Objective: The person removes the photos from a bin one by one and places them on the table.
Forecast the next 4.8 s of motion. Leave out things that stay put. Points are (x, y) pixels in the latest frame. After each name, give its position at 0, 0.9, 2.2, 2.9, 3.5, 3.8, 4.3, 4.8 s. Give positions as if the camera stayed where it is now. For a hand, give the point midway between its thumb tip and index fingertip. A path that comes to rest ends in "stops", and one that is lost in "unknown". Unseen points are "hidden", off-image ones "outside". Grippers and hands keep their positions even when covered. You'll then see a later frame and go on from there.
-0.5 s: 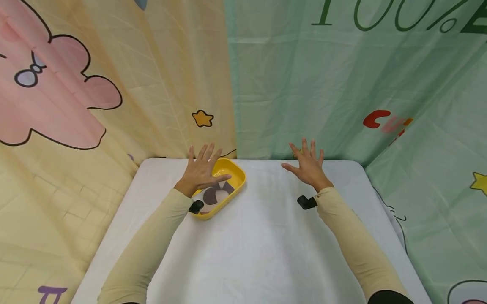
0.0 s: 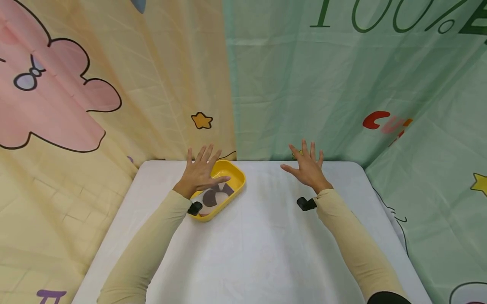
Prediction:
yellow plastic bin: (217, 191) (217, 191) (215, 191) (217, 195) (220, 199) (222, 201) (227, 204) (236, 208)
gray and white patterned photo: (215, 197) (215, 197) (213, 198) (216, 202) (221, 206) (225, 209) (232, 211) (239, 215)

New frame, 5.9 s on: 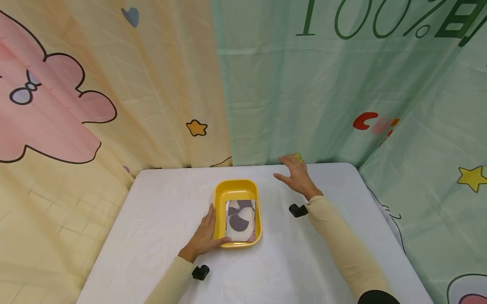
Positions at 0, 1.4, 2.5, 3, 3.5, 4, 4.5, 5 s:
right hand: (275, 168) (235, 200) (228, 209) (237, 208) (236, 207) (234, 202) (238, 201) (248, 193)

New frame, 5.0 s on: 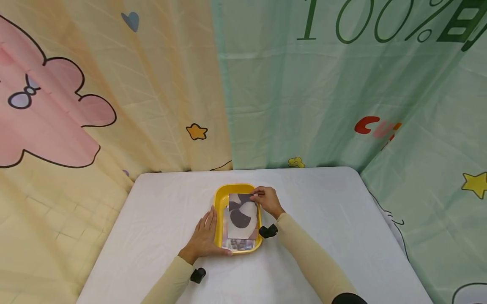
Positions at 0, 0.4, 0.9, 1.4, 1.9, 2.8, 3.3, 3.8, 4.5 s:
gray and white patterned photo: (243, 216) (255, 204) (279, 194) (282, 200) stops
right hand: (248, 197) (261, 184) (282, 175) (285, 182) (278, 183) (242, 202) (235, 202) (231, 206) (231, 212)

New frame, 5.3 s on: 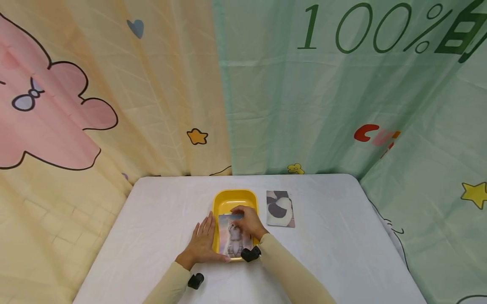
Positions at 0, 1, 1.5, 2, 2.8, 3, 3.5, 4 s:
pastel kitten photo: (234, 236) (235, 234) (238, 231) (251, 219) (282, 203) (292, 203) (308, 204) (308, 207)
right hand: (230, 218) (236, 216) (243, 210) (259, 199) (286, 183) (298, 183) (315, 186) (316, 190)

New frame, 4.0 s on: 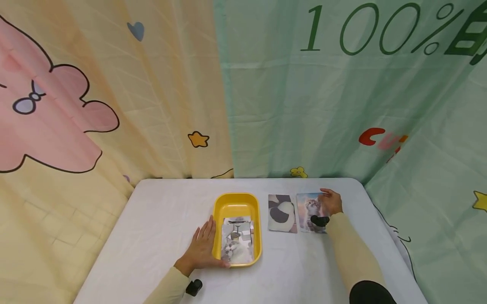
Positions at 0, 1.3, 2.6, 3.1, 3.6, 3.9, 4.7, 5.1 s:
right hand: (320, 194) (271, 199) (229, 226) (228, 229) (230, 226) stops

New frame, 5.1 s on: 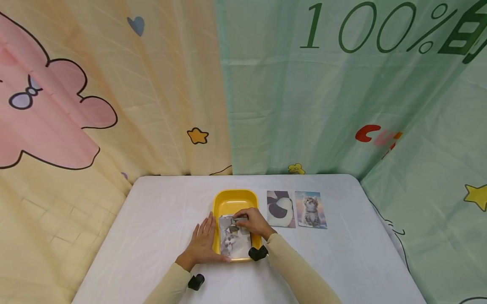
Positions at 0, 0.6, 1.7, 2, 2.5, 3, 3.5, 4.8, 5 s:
white and gray cat photo: (235, 236) (236, 237) (257, 219) (277, 212) (314, 213) (340, 213) (343, 216) stops
right hand: (232, 223) (233, 222) (264, 201) (282, 195) (319, 194) (345, 197) (350, 201) (287, 197) (276, 200)

